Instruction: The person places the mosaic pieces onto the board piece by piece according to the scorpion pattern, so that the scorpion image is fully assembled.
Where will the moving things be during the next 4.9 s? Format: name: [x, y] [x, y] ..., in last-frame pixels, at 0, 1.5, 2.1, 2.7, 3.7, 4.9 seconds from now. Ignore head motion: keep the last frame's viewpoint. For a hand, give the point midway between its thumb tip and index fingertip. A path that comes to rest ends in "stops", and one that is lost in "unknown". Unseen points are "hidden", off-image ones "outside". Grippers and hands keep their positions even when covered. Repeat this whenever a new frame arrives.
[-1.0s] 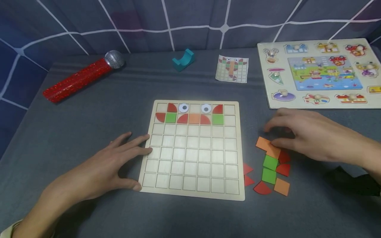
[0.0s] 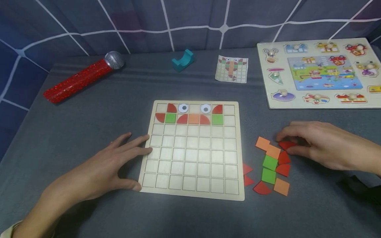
red quarter-circle tile: [286, 145] [231, 116] [228, 119] stops
right hand: [282, 149] [232, 116] [229, 120] [227, 121] [228, 119] [269, 172]

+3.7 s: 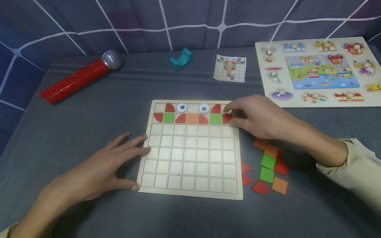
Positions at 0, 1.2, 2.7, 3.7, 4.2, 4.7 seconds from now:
green square tile: [268, 162] [268, 163] [242, 153] [183, 131] [178, 128] [178, 129]
right hand: [226, 119] [268, 171] [237, 157] [181, 132] [179, 130] [177, 132]

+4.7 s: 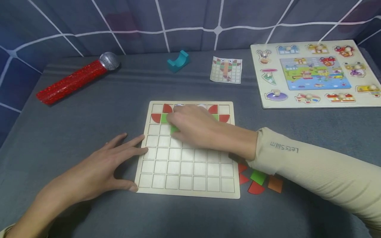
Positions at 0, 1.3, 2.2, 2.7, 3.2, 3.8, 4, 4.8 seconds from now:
orange square tile: [257, 142] [257, 142] [257, 142] [257, 144] [255, 140] [240, 141] [229, 139] [187, 128]
right hand: [175, 132] [196, 143] [256, 147] [256, 147] [255, 144] [239, 144] [227, 140] [183, 128]

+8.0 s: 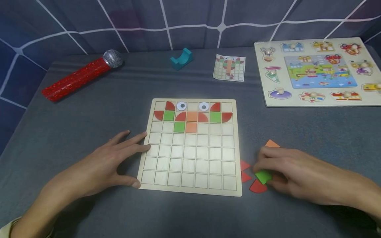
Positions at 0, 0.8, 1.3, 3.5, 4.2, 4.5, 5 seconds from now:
green square tile: [263, 176] [257, 167] [235, 150] [202, 128] stops
right hand: [262, 182] [253, 173] [234, 154] [200, 131] [212, 141] [226, 158] [244, 185]

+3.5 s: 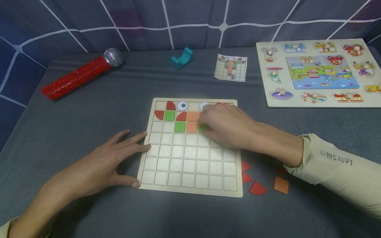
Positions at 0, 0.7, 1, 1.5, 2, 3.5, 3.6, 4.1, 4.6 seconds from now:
red quarter-circle tile: [257, 189] [257, 189] [257, 189] [257, 189] [259, 192] [215, 152] [208, 148] [182, 141] [178, 138]
right hand: [201, 131] [213, 142] [227, 159] [244, 186] [254, 197] [211, 156] [205, 152] [181, 145] [176, 141]

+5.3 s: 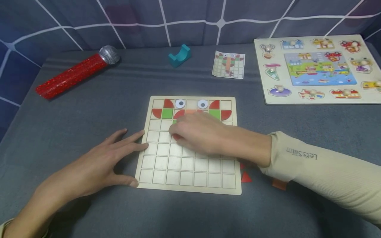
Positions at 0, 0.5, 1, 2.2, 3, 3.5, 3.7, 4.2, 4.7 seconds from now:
orange square tile: hidden hidden hidden [269, 147] [240, 149] [207, 142] [197, 138] [187, 137] [188, 138]
right hand: [177, 141] [178, 141] [213, 143] [264, 147] [237, 153] [206, 146] [196, 140] [186, 138] [187, 140]

